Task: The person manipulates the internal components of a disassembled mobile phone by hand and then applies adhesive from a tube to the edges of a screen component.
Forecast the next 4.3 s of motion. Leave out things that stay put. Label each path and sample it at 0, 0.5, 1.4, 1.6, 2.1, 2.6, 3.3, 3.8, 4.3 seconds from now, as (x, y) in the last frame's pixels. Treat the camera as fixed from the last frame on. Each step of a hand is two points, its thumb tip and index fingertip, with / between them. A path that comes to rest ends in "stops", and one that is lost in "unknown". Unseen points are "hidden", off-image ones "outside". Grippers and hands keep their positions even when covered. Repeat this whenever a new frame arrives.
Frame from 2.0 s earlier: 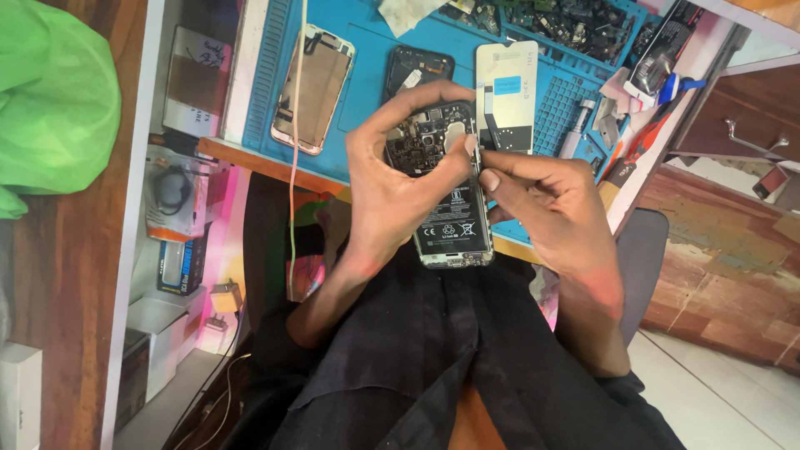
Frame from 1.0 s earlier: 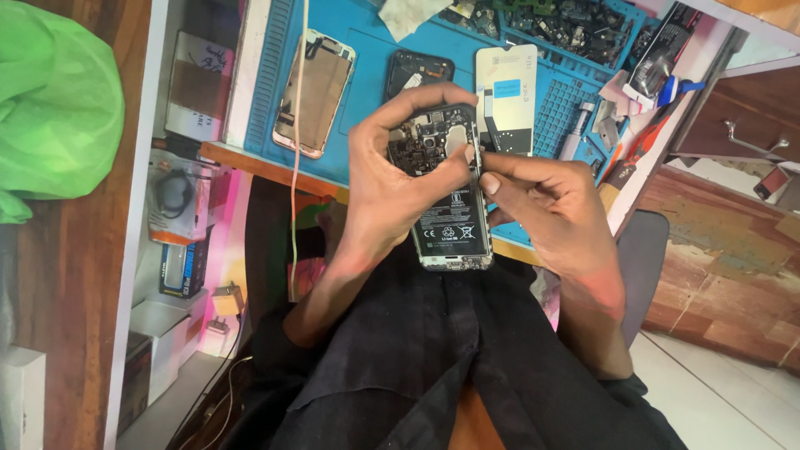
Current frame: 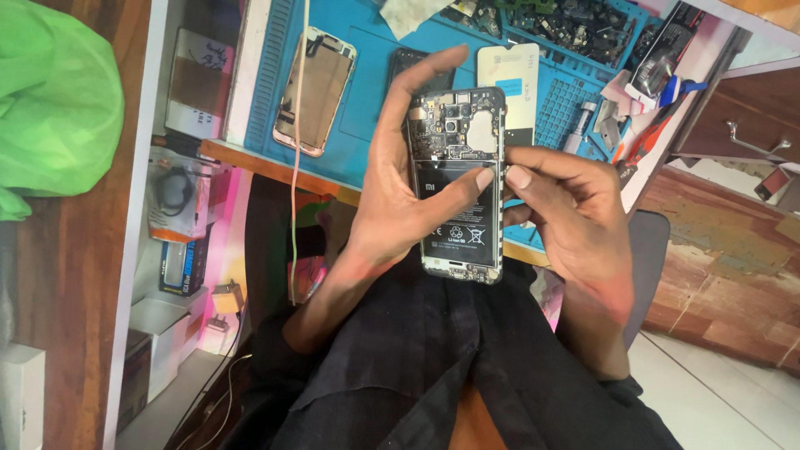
left hand: (489, 176)/(455, 61) (493, 182)/(461, 92) (490, 173)/(456, 98) (490, 173)/(456, 98) (488, 175)/(450, 99) (491, 171)/(449, 98) (485, 161)/(454, 97) (494, 147)/(459, 95) (490, 138)/(455, 89)

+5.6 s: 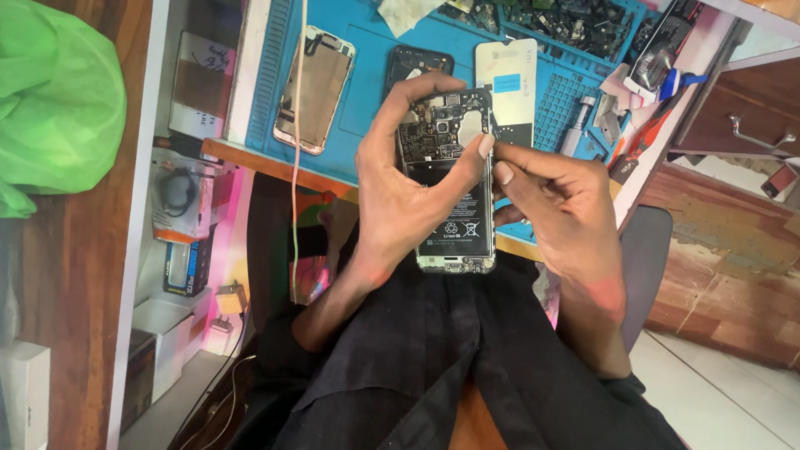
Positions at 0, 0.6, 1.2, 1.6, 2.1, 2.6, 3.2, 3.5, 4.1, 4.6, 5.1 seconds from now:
disassembled phone chassis: (450, 180) (452, 180) (451, 179) (457, 180) (476, 164) (480, 160) (484, 158) (487, 157) (491, 154) (497, 151) (499, 150)
left hand: (483, 142)/(456, 90) (484, 148)/(454, 95) (447, 127)/(437, 70) (382, 105)/(437, 57) (444, 160)/(422, 83) (459, 163)/(431, 84) (466, 163)/(441, 86) (474, 170)/(449, 86) (489, 176)/(444, 75) (501, 191)/(457, 81) (504, 190)/(465, 71)
right hand: (504, 170)/(491, 145) (505, 169)/(491, 144) (510, 171)/(492, 142) (509, 183)/(499, 145) (530, 177)/(518, 134) (516, 158)/(511, 117) (490, 148)/(502, 101) (491, 147)/(503, 100) (497, 144)/(509, 93) stops

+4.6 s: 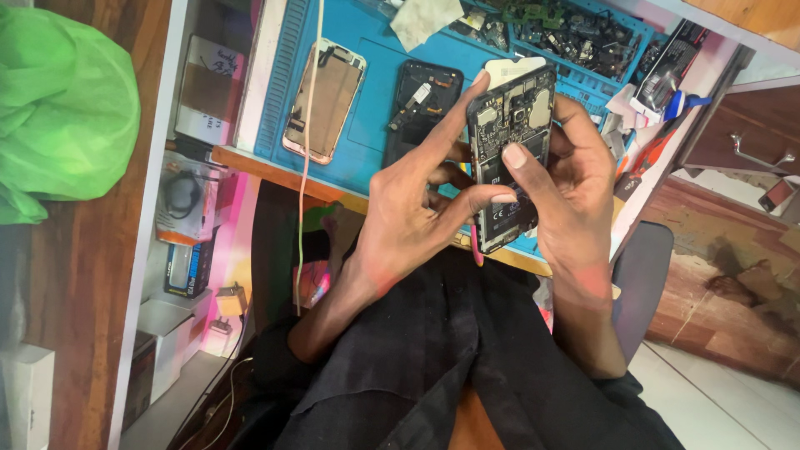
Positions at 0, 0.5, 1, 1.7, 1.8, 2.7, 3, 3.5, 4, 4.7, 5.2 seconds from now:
disassembled phone chassis: (509, 159) (510, 157) (499, 155) (508, 153) (507, 153) (508, 154) (510, 154) (509, 153) (506, 154) (569, 157) (563, 147)
left hand: (512, 198)/(472, 90) (514, 197)/(481, 80) (478, 145)/(463, 106) (491, 163)/(471, 115) (491, 166)/(472, 116) (493, 173)/(473, 121) (495, 172)/(476, 120) (501, 176)/(480, 129) (498, 162)/(474, 124) (431, 97)/(427, 57) (443, 138)/(444, 101)
right hand: (508, 150)/(522, 99) (510, 148)/(523, 97) (552, 131)/(526, 90) (509, 140)/(524, 96) (508, 141)/(523, 94) (510, 145)/(520, 94) (511, 142)/(526, 93) (510, 139)/(520, 95) (508, 136)/(517, 88) (524, 143)/(606, 82) (532, 122)/(615, 67)

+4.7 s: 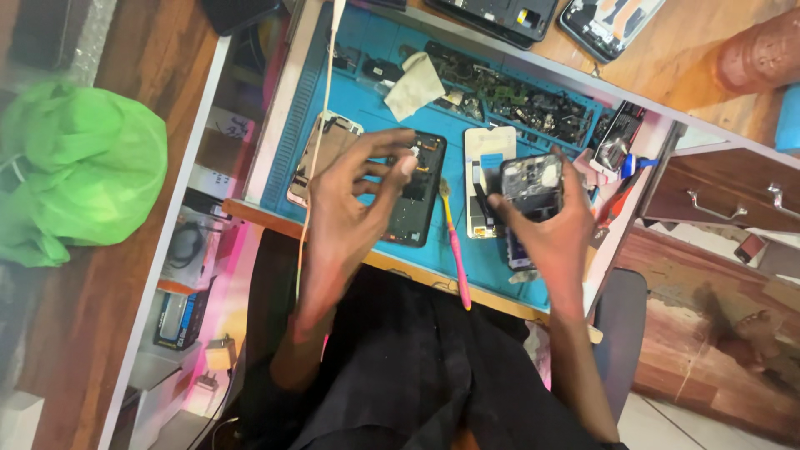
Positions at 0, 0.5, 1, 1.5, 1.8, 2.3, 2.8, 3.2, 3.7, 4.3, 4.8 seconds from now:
disassembled phone chassis: (532, 207) (528, 200) (452, 228) (433, 236) (405, 224) (383, 224) (426, 236) (452, 247) (485, 258) (497, 266) (505, 258)
red and blue No.7000 adhesive tube: (618, 138) (618, 138) (618, 138) (618, 138) (618, 138) (617, 140) (691, 169) (582, 232) (692, 272) (693, 256) (632, 286)
left hand: (413, 162)/(408, 132) (425, 194)/(424, 164) (440, 214)/(435, 169) (435, 220)/(435, 187) (365, 201)/(389, 145) (320, 187)/(382, 139) (447, 218)/(454, 185) (490, 245)/(489, 228) (521, 256)/(517, 239) (529, 262)/(525, 245) (522, 236)/(521, 152)
right hand: (494, 197)/(555, 147) (499, 180)/(562, 136) (448, 205)/(463, 150) (512, 183)/(511, 161) (586, 192)/(602, 172) (600, 151)/(624, 127) (727, 192)/(704, 188) (631, 235)/(620, 213) (712, 274)/(698, 252) (740, 246)/(663, 214) (689, 312)/(609, 212)

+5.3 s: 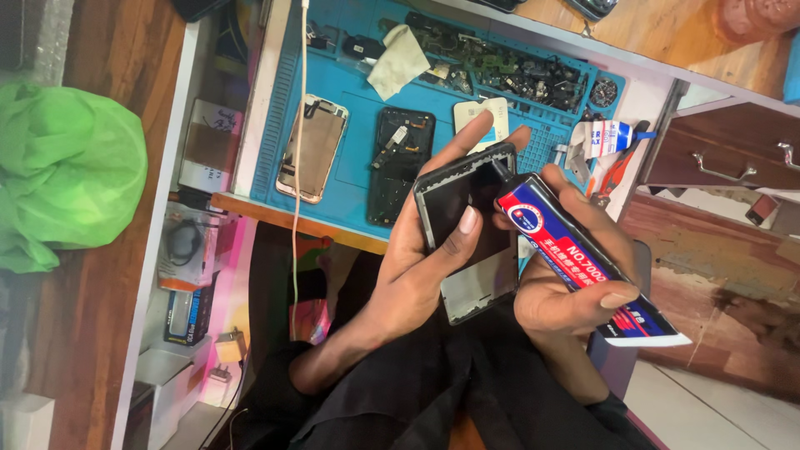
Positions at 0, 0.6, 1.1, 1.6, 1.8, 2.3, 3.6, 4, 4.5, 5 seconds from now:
left hand: (478, 212)/(477, 130) (474, 210)/(475, 134) (465, 209)/(481, 141) (461, 210)/(480, 141) (459, 209)/(478, 141) (454, 210)/(475, 141) stops
right hand: (634, 288)/(573, 191) (634, 277)/(581, 192) (631, 284)/(584, 201) (634, 279)/(584, 197) (628, 279)/(579, 196) (632, 276)/(585, 191) (621, 273)/(584, 192) (626, 273)/(589, 192) (627, 273)/(594, 193) (631, 271)/(600, 190)

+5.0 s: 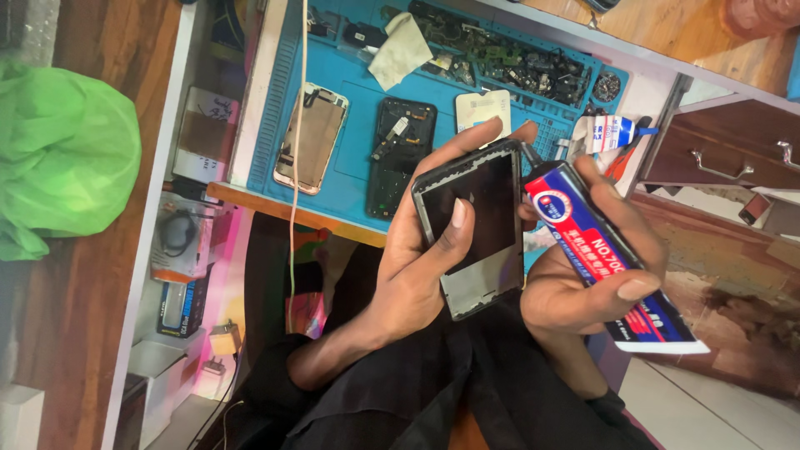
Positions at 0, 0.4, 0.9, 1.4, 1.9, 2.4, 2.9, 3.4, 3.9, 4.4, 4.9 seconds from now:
disassembled phone chassis: (472, 230) (456, 191) (509, 261) (497, 213) (507, 194) (508, 196) (556, 214) (538, 215) (597, 204) (584, 165) (568, 123)
red and blue No.7000 adhesive tube: (605, 256) (630, 261) (688, 277) (556, 326) (526, 346) (527, 351) (541, 368) (527, 382) (565, 386) (565, 342) (582, 331)
left hand: (467, 203)/(483, 133) (311, 210)/(426, 93) (491, 159)/(590, 127) (503, 146)/(583, 85) (516, 134)/(589, 82) (519, 133)/(593, 78) (570, 125)/(643, 111) (558, 132)/(639, 146) (601, 112)/(664, 118) (600, 91)/(760, 38) (593, 8)/outside
right hand: (649, 271)/(615, 188) (701, 301)/(634, 210) (696, 301)/(785, 295) (578, 343)/(557, 263) (537, 358)/(515, 284) (529, 355)/(519, 290) (563, 413)/(562, 322) (528, 404)/(551, 331) (540, 370)/(611, 327) (519, 324)/(571, 235) (499, 308)/(564, 212)

